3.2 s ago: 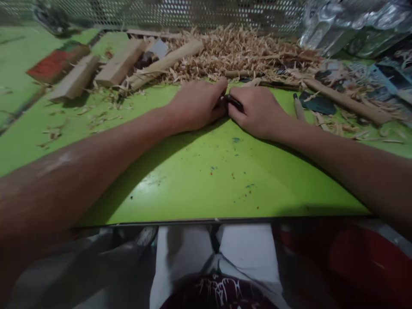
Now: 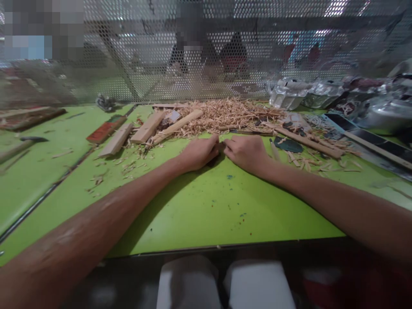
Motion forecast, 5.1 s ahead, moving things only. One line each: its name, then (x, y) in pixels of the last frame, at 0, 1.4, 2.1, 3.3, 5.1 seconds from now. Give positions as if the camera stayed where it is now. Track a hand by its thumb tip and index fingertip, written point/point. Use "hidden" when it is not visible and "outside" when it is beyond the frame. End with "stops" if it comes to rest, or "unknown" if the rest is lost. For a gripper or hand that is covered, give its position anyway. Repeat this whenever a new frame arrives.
right hand: (227, 145)/(228, 149) (234, 143)/(235, 149) (233, 141)/(235, 147) (229, 143)/(232, 150) (236, 139)/(233, 149)

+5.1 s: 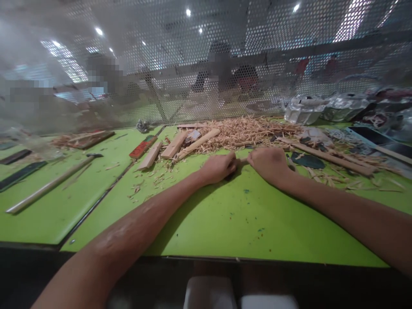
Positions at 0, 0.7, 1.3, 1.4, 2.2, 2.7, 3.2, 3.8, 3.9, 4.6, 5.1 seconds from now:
right hand: (251, 155)/(248, 164) (247, 158)/(246, 164) (242, 159)/(240, 163) (243, 158)/(242, 162) (241, 157)/(243, 162) (241, 158)/(237, 161) (246, 155)/(246, 163) (246, 155)/(246, 164) (242, 158)/(241, 166) (245, 155)/(243, 162) (247, 154)/(243, 159)

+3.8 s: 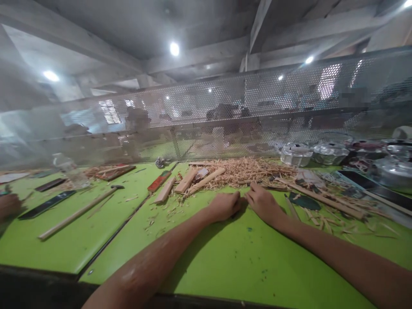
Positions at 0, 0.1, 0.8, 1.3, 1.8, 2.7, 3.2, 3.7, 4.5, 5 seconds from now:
left hand: (239, 202)/(237, 204) (238, 203)/(237, 203) (236, 203)/(235, 204) (234, 196)/(234, 198) stops

